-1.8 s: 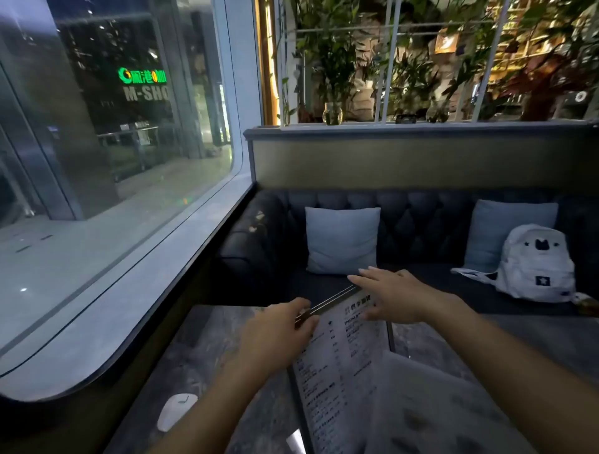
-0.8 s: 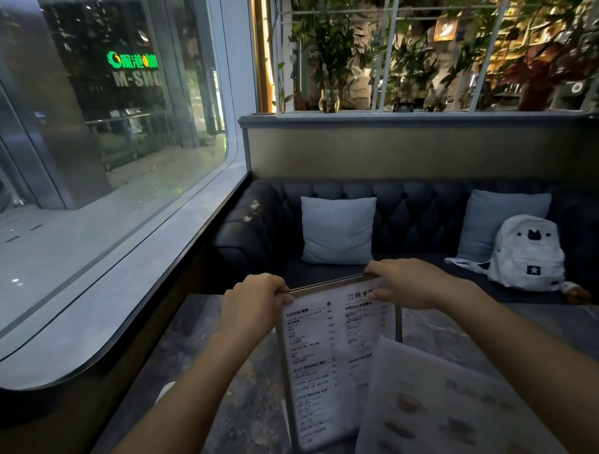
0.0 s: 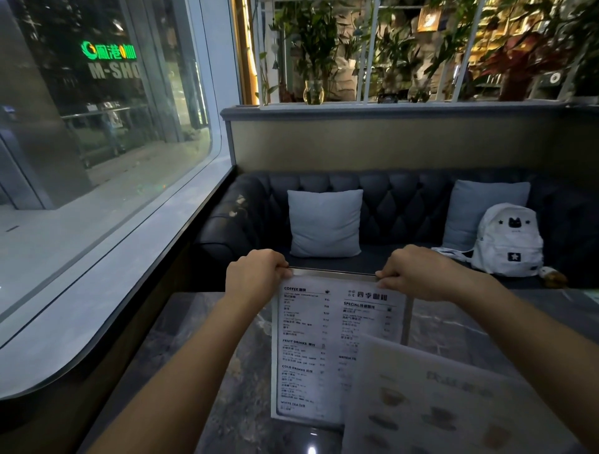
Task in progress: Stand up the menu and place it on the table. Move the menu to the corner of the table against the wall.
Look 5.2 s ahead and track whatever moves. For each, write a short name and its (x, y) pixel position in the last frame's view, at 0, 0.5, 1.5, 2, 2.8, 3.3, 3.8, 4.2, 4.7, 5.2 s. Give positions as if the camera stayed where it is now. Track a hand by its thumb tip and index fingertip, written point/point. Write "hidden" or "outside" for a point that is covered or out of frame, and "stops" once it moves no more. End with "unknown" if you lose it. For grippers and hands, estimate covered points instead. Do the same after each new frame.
gray-framed text menu board: (337, 350) (337, 352) (333, 355) (333, 355) (333, 355) (333, 355) (333, 355) (338, 344) (327, 345) (248, 372)
acrylic stand with illustrated drinks menu: (438, 414) (438, 414) outside outside outside (443, 440) stops
left hand: (291, 265)/(288, 261) (303, 264)/(298, 245) (386, 342)/(397, 349) (387, 357)/(405, 370) (391, 367)/(407, 380) (323, 301)/(331, 311) (282, 294)/(276, 281) (277, 299)/(280, 296) (266, 310)/(274, 318) (177, 343)/(186, 348)
right hand: (373, 280)/(391, 290) (409, 283)/(400, 254) (573, 409)/(580, 416) (560, 380)/(564, 384) (576, 385)/(566, 377) (506, 313)/(501, 315) (404, 291)/(403, 273) (399, 295)/(406, 293) (388, 288)/(395, 286) (308, 294)/(313, 287)

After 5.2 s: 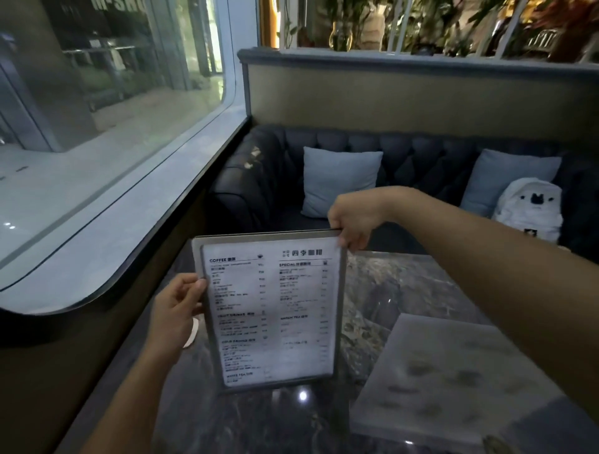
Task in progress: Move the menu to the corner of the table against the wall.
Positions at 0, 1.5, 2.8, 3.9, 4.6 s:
gray-framed text menu board: (272, 311) (257, 314) outside outside outside
left hand: (203, 279)/(212, 284) (193, 334)/(200, 333) outside outside outside
right hand: (335, 243)/(342, 236) (322, 315)/(313, 320) (134, 394)/(124, 404) outside/(139, 447) (124, 440)/(133, 428)

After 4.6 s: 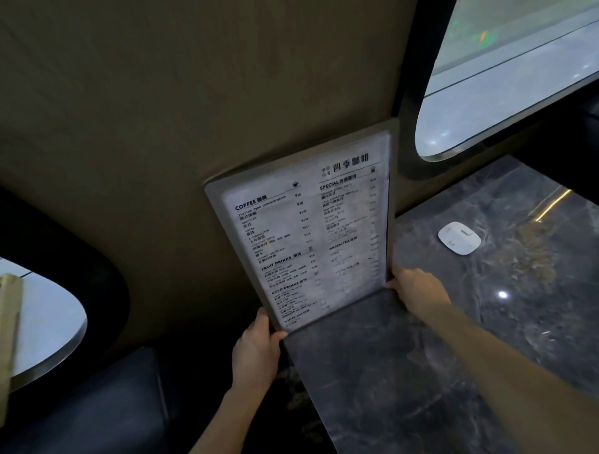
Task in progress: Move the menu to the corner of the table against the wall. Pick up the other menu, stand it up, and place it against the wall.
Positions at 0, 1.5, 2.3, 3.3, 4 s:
gray-framed text menu board: (314, 229) (298, 227) stops
acrylic stand with illustrated drinks menu: outside outside outside outside (565, 271)
left hand: (283, 327)/(271, 307) outside outside outside (457, 282)/(479, 290)

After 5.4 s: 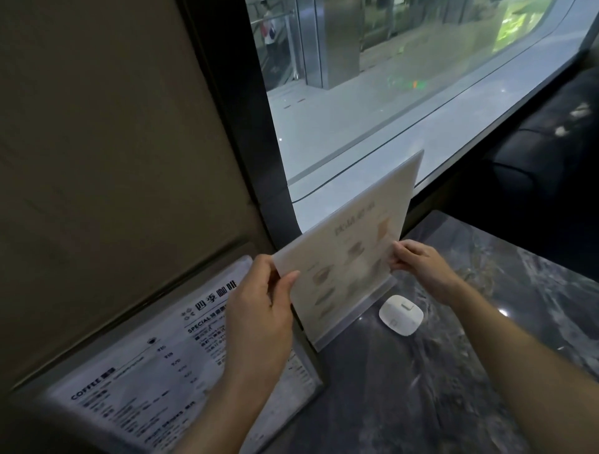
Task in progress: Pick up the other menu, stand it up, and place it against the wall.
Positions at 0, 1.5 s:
left hand: (296, 267)/(297, 273) (292, 262)/(289, 253)

